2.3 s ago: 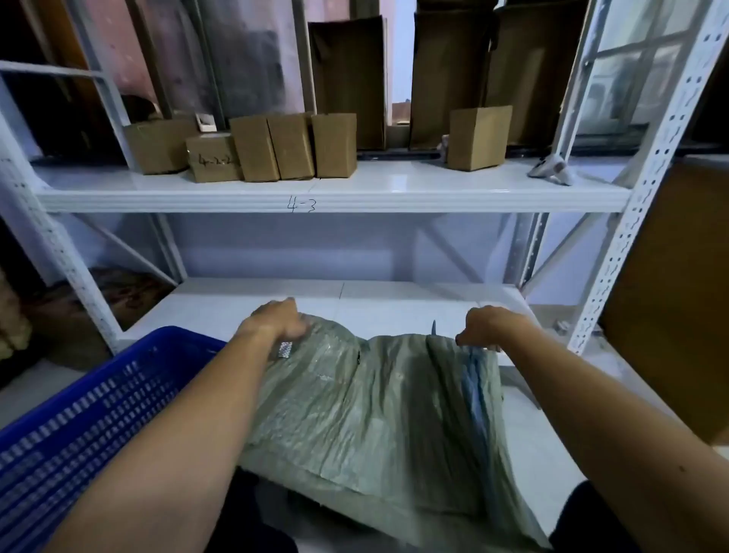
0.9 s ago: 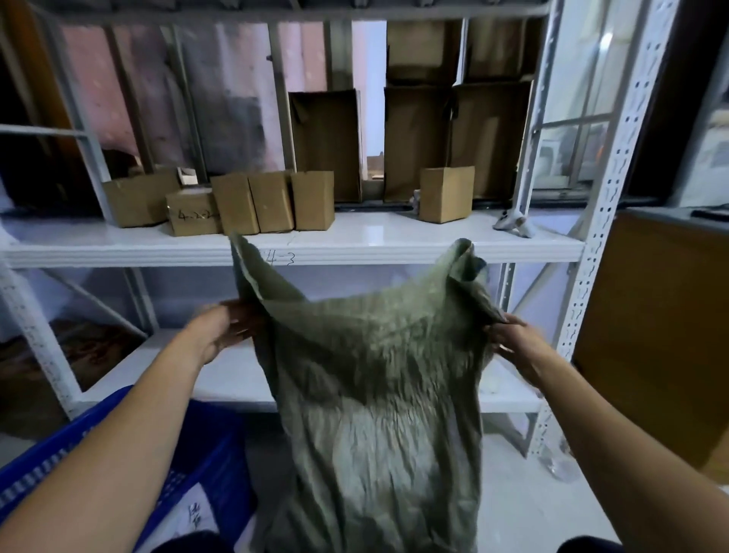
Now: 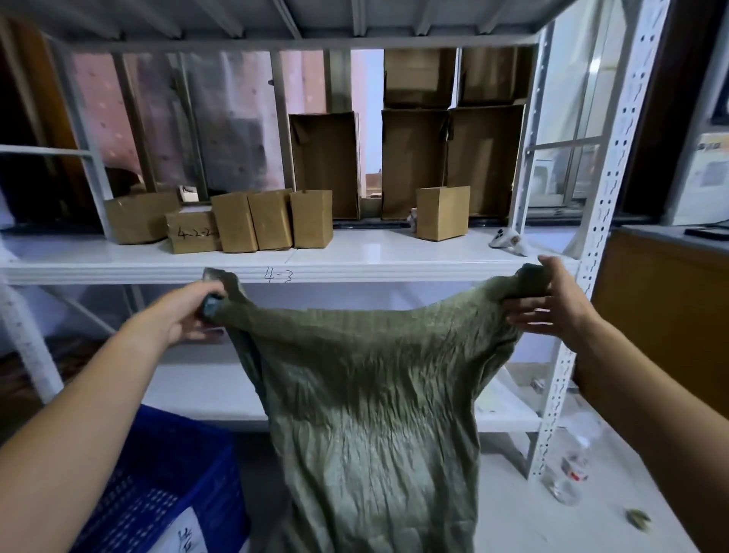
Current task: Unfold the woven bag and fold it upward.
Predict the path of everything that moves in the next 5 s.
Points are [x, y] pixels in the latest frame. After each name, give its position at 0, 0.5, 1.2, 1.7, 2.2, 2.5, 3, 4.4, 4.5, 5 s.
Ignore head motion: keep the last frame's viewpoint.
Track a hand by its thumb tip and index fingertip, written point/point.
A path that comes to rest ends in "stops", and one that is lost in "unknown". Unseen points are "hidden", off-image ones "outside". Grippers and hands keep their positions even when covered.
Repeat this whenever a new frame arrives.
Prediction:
green woven bag: [374, 416] [377, 410] [387, 385] [394, 372] [386, 379] [384, 381] [380, 378] stops
left hand: [232, 296]/[227, 297] [216, 301]/[213, 307] [214, 276]/[210, 281] [204, 241]/[200, 254] [202, 255]/[212, 244] [216, 267]/[217, 258] [198, 255]/[195, 249] [221, 267]/[216, 267] [220, 267]/[213, 266] [223, 279]/[232, 270]
right hand: [535, 262]/[523, 285] [543, 284]/[538, 298] [558, 270]/[556, 282] [579, 243]/[570, 250] [570, 253]/[555, 255] [564, 255]/[553, 259] [554, 243]/[544, 251] [526, 256]/[520, 252] [527, 254]/[520, 247] [528, 262]/[517, 255]

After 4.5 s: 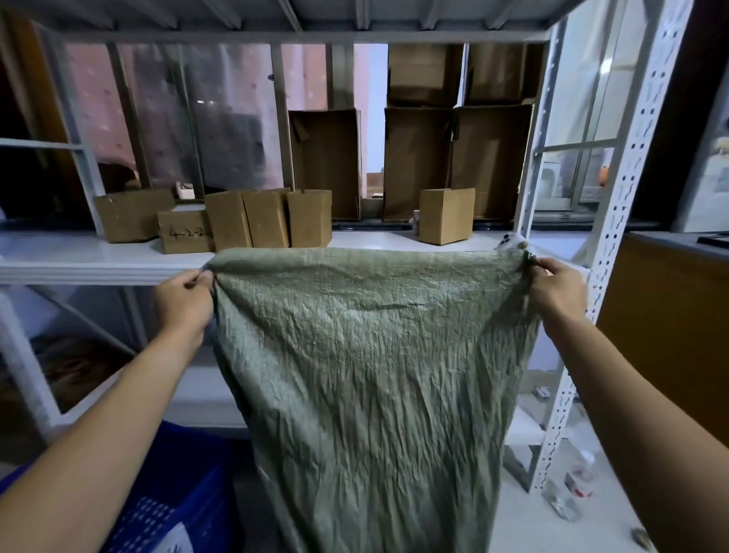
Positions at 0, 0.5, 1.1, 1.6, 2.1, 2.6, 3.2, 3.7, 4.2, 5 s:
green woven bag: [376, 391] [374, 393] [373, 395] [371, 396] [369, 407] [373, 400] [369, 400] [372, 404] stops
left hand: [208, 273]/[201, 270] [210, 285]/[220, 275] [238, 289]/[237, 284] [221, 282]/[226, 272] [211, 291]/[219, 284] [242, 289]/[251, 288] [252, 291]/[253, 286] [244, 279]/[244, 290] [247, 296]/[256, 293] [266, 296]/[273, 291]
right hand: [537, 264]/[530, 256] [539, 272]/[526, 265] [502, 292]/[506, 290] [510, 281]/[498, 273] [505, 287]/[503, 289] [501, 292]/[506, 284] [492, 286]/[493, 289] [505, 290]/[490, 285] [479, 295]/[464, 289] [477, 292]/[461, 291]

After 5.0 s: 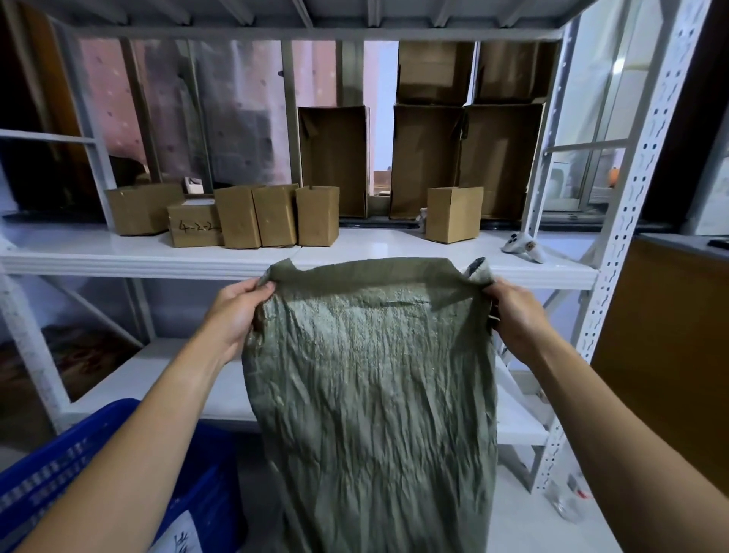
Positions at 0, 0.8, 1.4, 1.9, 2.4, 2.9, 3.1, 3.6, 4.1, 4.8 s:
green woven bag: [376, 404] [370, 412] [373, 406] [375, 407] [376, 406] [378, 411] [373, 408] [373, 406] [378, 419] [378, 424]
left hand: [275, 289]/[282, 285] [255, 289]/[258, 282] [269, 289]/[281, 291] [287, 312]/[281, 296] [278, 298]/[270, 294] [282, 300]/[276, 292] [278, 305]/[281, 307] [273, 301]/[275, 301] [297, 307]/[301, 302] [284, 314]/[286, 299]
right hand: [484, 290]/[468, 288] [476, 299]/[465, 291] [472, 308]/[455, 300] [466, 308]/[465, 308] [465, 291]/[465, 295] [475, 298]/[477, 290] [469, 303]/[464, 295] [469, 317]/[471, 314] [465, 312]/[446, 308] [473, 309]/[467, 301]

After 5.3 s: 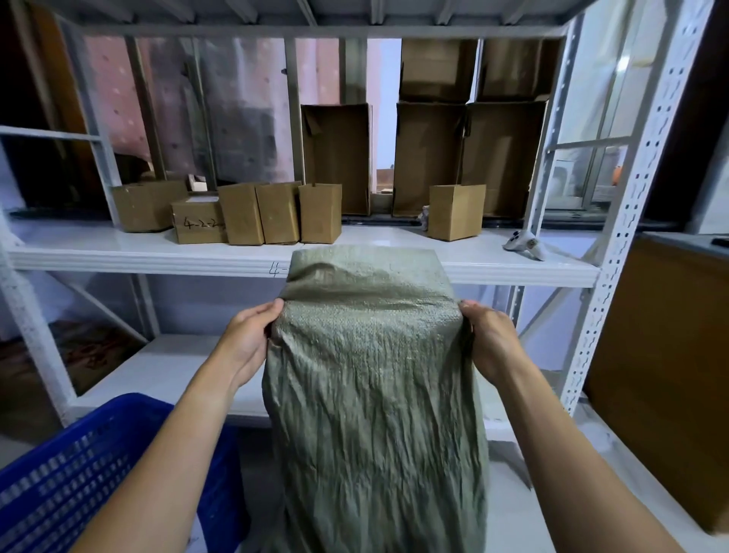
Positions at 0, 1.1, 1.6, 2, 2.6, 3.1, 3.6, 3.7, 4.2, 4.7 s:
left hand: [281, 307]/[288, 306] [300, 293]/[303, 295] [289, 293]/[292, 295] [296, 308]/[301, 303] [312, 297]/[320, 304] [306, 317]/[300, 298] [303, 309]/[300, 313] [305, 312]/[305, 314] [309, 326]/[317, 327] [336, 332]/[323, 324]
right hand: [461, 311]/[450, 308] [452, 308]/[444, 308] [457, 313]/[446, 307] [445, 316]/[436, 312] [438, 320]/[439, 319] [441, 318]/[437, 313] [436, 320]/[433, 314] [436, 321]/[439, 323] [439, 330]/[417, 326] [423, 331]/[426, 329]

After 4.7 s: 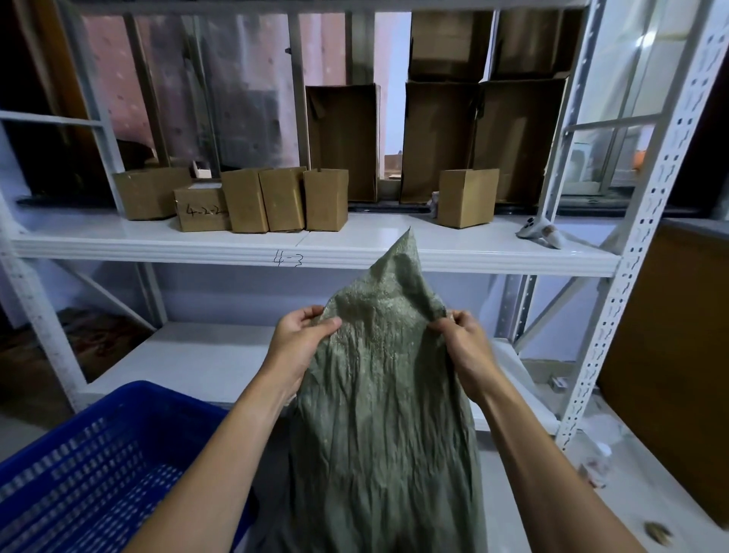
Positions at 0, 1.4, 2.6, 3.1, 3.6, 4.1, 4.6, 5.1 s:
green woven bag: [385, 413] [383, 421] [379, 429] [377, 431] [378, 440] [389, 449] [392, 447] [380, 451]
left hand: [342, 323]/[328, 314] [332, 311]/[326, 315] [353, 327]/[365, 322] [362, 335]/[363, 321] [349, 323]/[348, 318] [379, 341]/[394, 336] [394, 347]/[396, 338] [379, 336]/[373, 332]
right hand: [433, 322]/[436, 320] [437, 323]/[441, 321] [424, 332]/[409, 333] [417, 326]/[422, 329] [433, 329]/[428, 319] [411, 333]/[404, 321] [406, 325]/[409, 326] [422, 322]/[413, 331]

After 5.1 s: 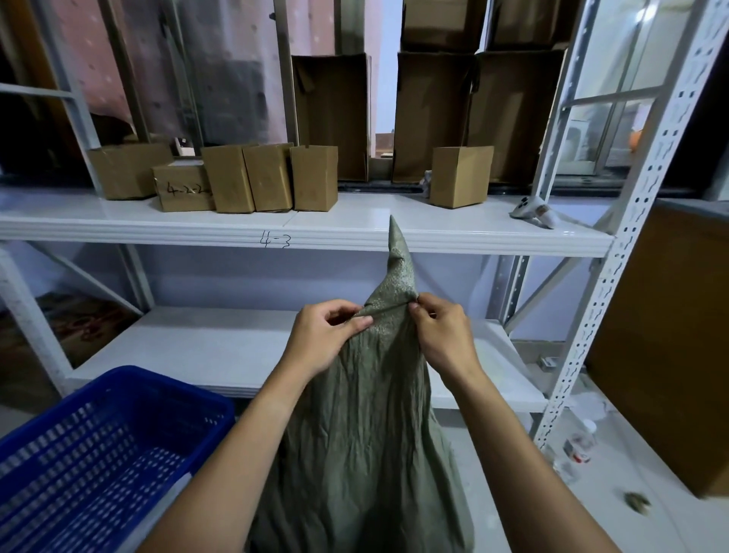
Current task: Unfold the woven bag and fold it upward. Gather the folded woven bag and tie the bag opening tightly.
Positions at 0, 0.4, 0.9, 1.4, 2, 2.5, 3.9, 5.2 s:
green woven bag: [369, 433] [378, 452] [389, 462] [374, 462] [367, 449] [360, 444] [390, 500] [372, 491]
left hand: [368, 318]/[363, 314] [381, 329]/[397, 323] [381, 329]/[408, 332] [410, 335]/[391, 349] [421, 309]/[398, 348] [405, 304]/[380, 341] [405, 444]/[410, 451] [410, 441]/[416, 427]
right hand: [412, 304]/[403, 313] [398, 313]/[389, 307] [391, 311]/[383, 305] [362, 409]/[381, 359] [356, 395]/[360, 371] [350, 363]/[349, 356] [399, 416]/[395, 398] [385, 405]/[382, 430]

